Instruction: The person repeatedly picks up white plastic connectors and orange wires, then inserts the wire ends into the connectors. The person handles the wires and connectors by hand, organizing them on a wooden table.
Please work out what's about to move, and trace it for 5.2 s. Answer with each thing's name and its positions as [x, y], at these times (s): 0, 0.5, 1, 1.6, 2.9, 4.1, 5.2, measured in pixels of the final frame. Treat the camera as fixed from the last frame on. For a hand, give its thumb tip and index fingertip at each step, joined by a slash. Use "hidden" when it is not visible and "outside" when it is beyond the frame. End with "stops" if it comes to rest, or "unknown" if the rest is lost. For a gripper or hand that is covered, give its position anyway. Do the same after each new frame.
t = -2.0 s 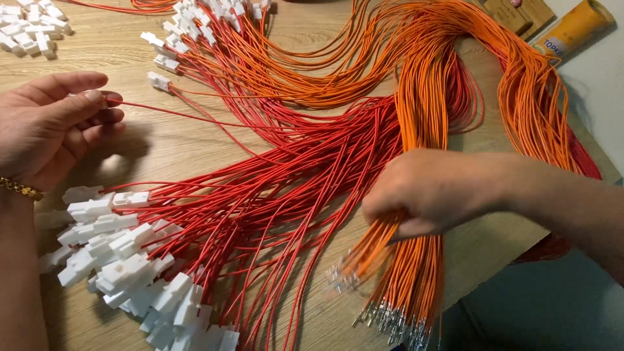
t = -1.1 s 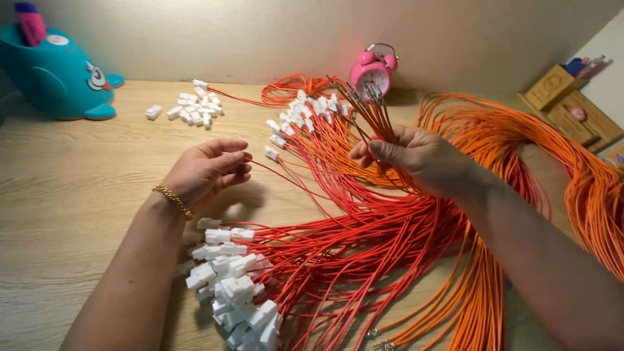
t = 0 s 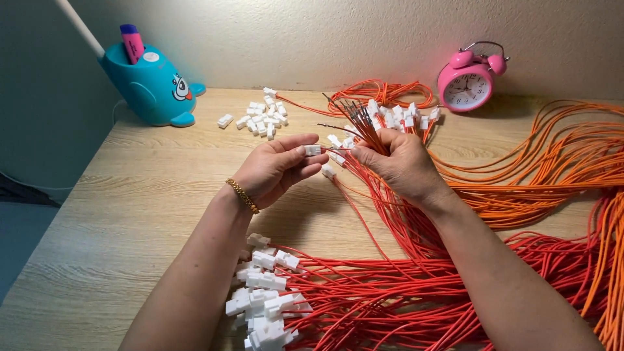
bunch of orange wires with metal tips: [371, 135] [369, 138] [369, 142] [369, 145] [339, 183] [360, 151] [355, 152]
white connector on red wire: [312, 150] [314, 152] [317, 158] [322, 161] [329, 151] hidden hidden
left hand: [307, 149]/[316, 139] [305, 143]/[316, 138] [317, 160]/[318, 137] [324, 168]/[323, 140] [313, 157]/[314, 136] [280, 216]/[281, 216] [322, 156]/[325, 155]
right hand: [351, 150]/[356, 152] [348, 145]/[353, 155] [352, 155]/[357, 158] [350, 161]/[355, 159] [334, 199]/[340, 205] [353, 161]/[367, 176] [343, 160]/[350, 166]

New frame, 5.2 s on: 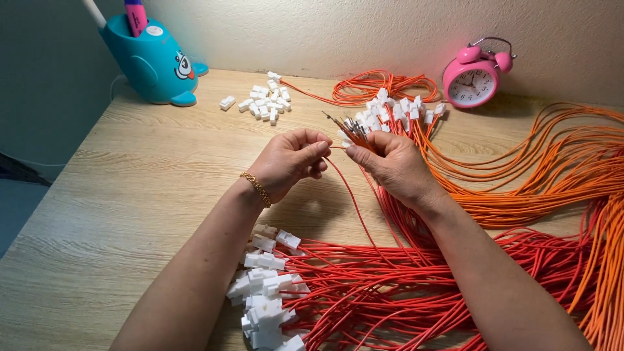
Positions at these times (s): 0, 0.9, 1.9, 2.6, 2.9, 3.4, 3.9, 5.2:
bunch of orange wires with metal tips: [361, 140] [370, 142] [372, 144] [366, 137] [373, 131] [383, 118] [372, 126] [361, 161]
white connector on red wire: [321, 151] [323, 147] [330, 150] [334, 143] [315, 172] stops
white connector on red wire: hidden hidden hidden hidden [286, 240] [283, 243] [280, 257] hidden
left hand: [327, 143]/[329, 142] [314, 143]/[326, 133] [323, 144]/[330, 140] [326, 146]/[324, 126] [303, 227]/[307, 200] [287, 252]/[286, 245] [307, 243]/[273, 250] [293, 212]/[306, 198]
right hand: [348, 147]/[355, 154] [352, 156]/[356, 154] [351, 154]/[354, 151] [353, 147]/[356, 147] [366, 146]/[361, 140] [367, 128]/[366, 127] [357, 136]/[366, 151] [343, 182]/[345, 186]

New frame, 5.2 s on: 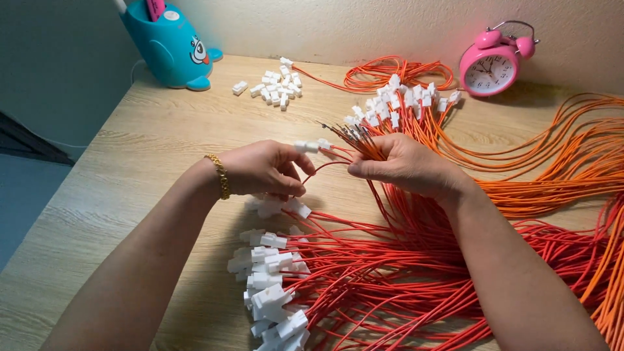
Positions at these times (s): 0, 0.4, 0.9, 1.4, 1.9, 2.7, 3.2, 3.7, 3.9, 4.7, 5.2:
bunch of orange wires with metal tips: [368, 147] [369, 147] [368, 149] [370, 138] [381, 128] [366, 133] [362, 142] [377, 120] [363, 133] [369, 129] [374, 135]
white connector on red wire: [306, 146] [313, 130] [319, 131] [323, 122] [339, 103] hidden hidden hidden hidden hidden hidden
left hand: [299, 196]/[312, 183] [302, 155]/[308, 140] [318, 121]/[321, 123] [325, 124]/[333, 116] [312, 123]/[312, 147] [315, 130]/[322, 121] [317, 126]/[321, 124] [322, 135]/[325, 139] [326, 134]/[329, 136] [320, 133]/[326, 126] [326, 136]/[328, 129]
right hand: [349, 167]/[351, 171] [348, 168]/[353, 171] [349, 170]/[352, 172] [352, 149]/[353, 158] [355, 145]/[360, 148] [351, 138]/[354, 154] [342, 146]/[337, 151] [359, 121]/[357, 135] [348, 137]/[347, 146] [353, 133]/[361, 150] [353, 151]/[358, 155]

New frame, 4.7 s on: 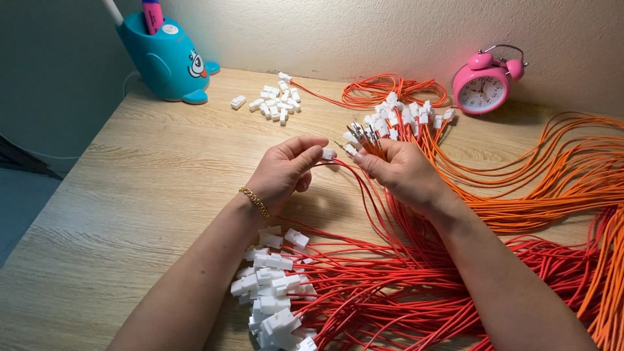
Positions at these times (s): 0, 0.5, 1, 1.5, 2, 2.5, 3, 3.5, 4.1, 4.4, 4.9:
bunch of orange wires with metal tips: [371, 146] [375, 152] [372, 152] [371, 156] [384, 141] [370, 149] [372, 149] [376, 147] [369, 155] [368, 158] [377, 150]
white connector on red wire: [328, 154] [331, 157] [335, 161] [341, 166] [350, 138] hidden hidden hidden hidden hidden hidden
white connector on red wire: hidden hidden hidden hidden [333, 153] [334, 158] [331, 163] [315, 150] [334, 152] [331, 153] [326, 152]
left hand: [322, 149]/[327, 142] [327, 152]/[329, 145] [331, 158]/[332, 148] [337, 165]/[337, 156] [326, 152]/[330, 137] [334, 150]/[336, 137] [338, 154]/[336, 153] [319, 154]/[321, 128] [323, 146]/[334, 140] [323, 148]/[328, 141] [321, 153]/[323, 138]
right hand: [355, 150]/[363, 167] [355, 167]/[359, 171] [360, 167]/[363, 173] [355, 174]/[358, 175] [365, 144]/[366, 145] [351, 150]/[361, 167] [358, 148]/[363, 172] [349, 148]/[355, 158] [351, 164]/[355, 172] [348, 164]/[352, 172] [359, 162]/[363, 167]

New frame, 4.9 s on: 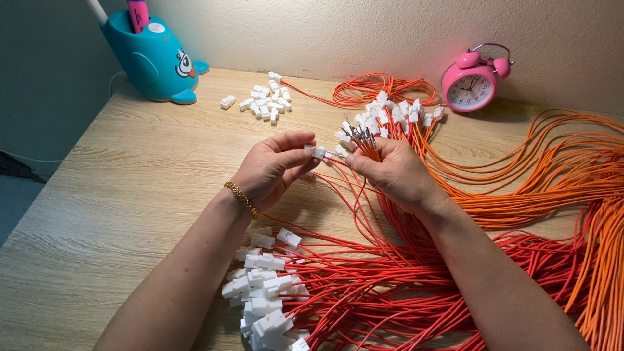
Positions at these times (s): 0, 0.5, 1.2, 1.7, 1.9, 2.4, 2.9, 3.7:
white connector on red wire: [317, 152] [322, 155] [320, 153] [319, 152] [318, 152] [319, 151] [325, 156] [329, 159]
left hand: [312, 153]/[313, 137] [318, 157]/[320, 139] [315, 154]/[317, 138] [313, 152]/[315, 136] [312, 152]/[314, 136] [313, 152]/[313, 134] [322, 159]/[320, 140] [328, 163]/[326, 144]
right hand: [349, 162]/[354, 166] [347, 164]/[349, 166] [350, 159]/[352, 161] [353, 153]/[356, 160] [355, 148]/[357, 162] [354, 150]/[358, 165] [350, 165]/[352, 172] [346, 154]/[347, 166]

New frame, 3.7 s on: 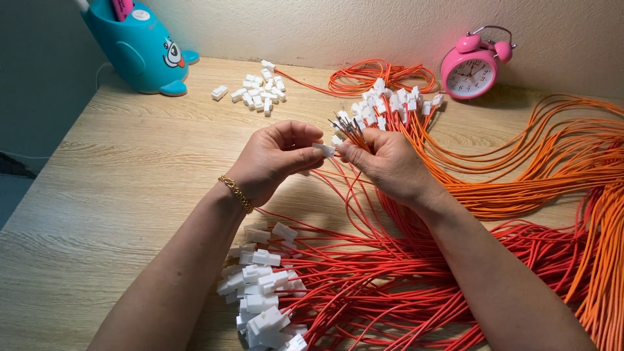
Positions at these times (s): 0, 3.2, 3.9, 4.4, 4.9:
bunch of orange wires with metal tips: [358, 139] [348, 178] [362, 135] [344, 174] [343, 156]
white connector on red wire: [325, 150] [307, 139] [307, 139] hidden hidden
left hand: [324, 155]/[321, 135] [329, 163]/[334, 163] [296, 151]/[303, 143] [331, 149]/[349, 138] [332, 130]/[344, 119]
right hand: [342, 145]/[343, 157] outside [364, 142]/[362, 157] [335, 187]/[346, 199] [335, 166]/[342, 179]

